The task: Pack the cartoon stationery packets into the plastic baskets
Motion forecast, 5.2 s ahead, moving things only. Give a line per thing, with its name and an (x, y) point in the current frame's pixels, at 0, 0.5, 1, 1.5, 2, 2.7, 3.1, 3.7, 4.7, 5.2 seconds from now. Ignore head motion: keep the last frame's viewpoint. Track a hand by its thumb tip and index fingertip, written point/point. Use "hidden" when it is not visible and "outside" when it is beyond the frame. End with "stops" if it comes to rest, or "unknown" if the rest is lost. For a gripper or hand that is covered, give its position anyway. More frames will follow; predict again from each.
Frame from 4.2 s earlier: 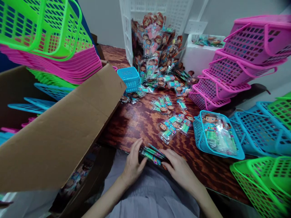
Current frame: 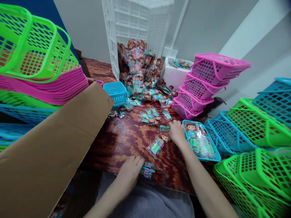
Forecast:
stack of cartoon stationery packets: (149, 171) (149, 170) (149, 168) (151, 167) (151, 168) (152, 167) (151, 168) (148, 168) (203, 148) (207, 140)
cartoon stationery packet: (155, 114) (155, 114) (155, 114) (153, 111) (155, 111) (149, 145) (147, 152) hidden hidden hidden
left hand: (136, 168)/(144, 165) (136, 168)/(143, 167) (138, 167)/(147, 161) (140, 169)/(146, 161) (138, 173)/(146, 161) (139, 171)/(148, 163) (137, 170)/(147, 160) (133, 172)/(143, 156) (173, 143)/(169, 133) (184, 141)/(183, 128)
right hand: (171, 128)/(169, 127) (162, 147)/(155, 139) (153, 159)/(149, 158) (150, 111)/(156, 109) (156, 112)/(155, 111) (153, 145)/(151, 141) (151, 156)/(149, 153) (155, 165)/(146, 152) (209, 144)/(203, 136) (212, 134)/(211, 131)

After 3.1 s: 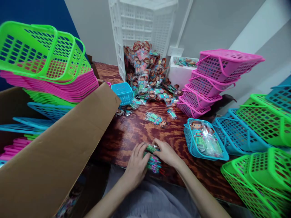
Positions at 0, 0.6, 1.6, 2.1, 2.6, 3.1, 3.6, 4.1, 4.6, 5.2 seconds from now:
stack of cartoon stationery packets: (155, 163) (152, 163) (207, 145) (212, 138) (190, 145) (187, 141) (182, 141) (184, 144) (184, 143) (182, 144)
blue plastic basket: (205, 140) (205, 140) (205, 140) (203, 144) (185, 149) (185, 150) (182, 148) stops
left hand: (142, 165)/(151, 156) (138, 166)/(147, 152) (177, 140)/(173, 131) (189, 140)/(188, 127) (174, 138)/(174, 136) (179, 131)/(177, 133) (175, 133)/(170, 120) (177, 139)/(180, 134) (183, 145)/(180, 133) (179, 143)/(177, 137)
right hand: (155, 153)/(153, 150) (159, 161)/(150, 148) (213, 141)/(207, 133) (218, 132)/(217, 129) (194, 137)/(190, 131) (190, 134)/(185, 128) (192, 135)/(193, 126) (191, 135)/(186, 128) (188, 138)/(185, 129) (187, 138)/(186, 130)

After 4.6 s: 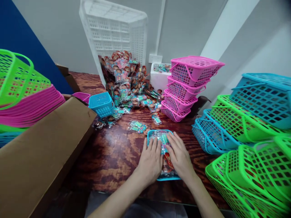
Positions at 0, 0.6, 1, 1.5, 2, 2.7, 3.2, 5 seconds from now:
stack of cartoon stationery packets: (165, 152) (162, 154) (162, 154) (164, 154) (161, 154) (166, 154) (161, 152) (154, 155)
left hand: (163, 154)/(161, 141) (159, 154)/(157, 147) (157, 150)/(156, 151) (161, 155)/(162, 144) (155, 154)/(157, 145) (159, 150)/(161, 143) unknown
right hand: (167, 146)/(164, 136) (167, 146)/(166, 137) (169, 147)/(165, 139) (166, 149)/(162, 140) (165, 149)/(161, 140) (170, 149)/(167, 140) (167, 151)/(163, 143) unknown

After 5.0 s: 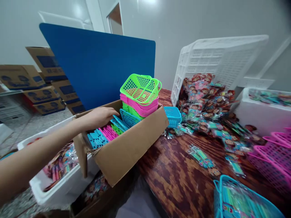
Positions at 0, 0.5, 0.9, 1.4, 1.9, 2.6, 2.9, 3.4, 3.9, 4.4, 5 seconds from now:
blue plastic basket: (243, 202) (243, 202) (243, 202) (243, 202) (243, 202) (243, 202) (243, 202) (243, 202) outside outside outside
blue perforated basket lid: (129, 118) (120, 110) (165, 152) outside outside outside stops
left hand: (113, 117)/(119, 118) (103, 100)/(106, 102) unknown

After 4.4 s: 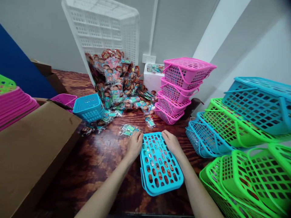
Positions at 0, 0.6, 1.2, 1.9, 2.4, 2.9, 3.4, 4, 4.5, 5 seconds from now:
left hand: (141, 134)/(143, 139) (148, 163)/(154, 158) (153, 200)/(164, 186) (149, 201)/(155, 183) (145, 160)/(147, 154) (141, 139)/(138, 142) (141, 139)/(140, 142) (139, 141)/(146, 137) (139, 140)/(145, 136) (154, 146)/(147, 135)
right hand: (163, 133)/(161, 138) (163, 136)/(160, 135) (165, 140)/(161, 137) (163, 141)/(160, 134) (163, 140)/(160, 134) (164, 139)/(160, 135) (163, 138)/(159, 136) (165, 143)/(163, 135) (173, 170)/(168, 158) (175, 173)/(170, 161)

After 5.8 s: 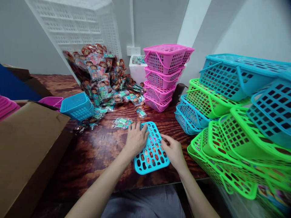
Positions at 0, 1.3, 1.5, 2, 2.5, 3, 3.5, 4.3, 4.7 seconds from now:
blue plastic basket: (151, 150) (146, 151) (145, 150) (143, 148) (142, 147) (144, 148) (145, 151) (144, 151) (142, 149)
blue perforated basket lid: (151, 147) (146, 148) (146, 147) (143, 145) (143, 144) (144, 144) (145, 148) (144, 148) (142, 146)
left hand: (148, 131)/(147, 124) (140, 177)/(148, 164) (147, 178)/(150, 163) (147, 168)/(152, 160) (153, 169)/(153, 156) (138, 121)/(133, 127) (133, 127)/(130, 133) (131, 129)/(129, 133) (124, 135)/(129, 133)
right hand: (162, 141)/(159, 135) (160, 141)/(155, 134) (158, 138)/(153, 131) (158, 135)/(152, 129) (153, 129)/(150, 129) (152, 129)/(151, 131) (150, 131)/(153, 135) (141, 130)/(144, 131) (152, 146)/(151, 135)

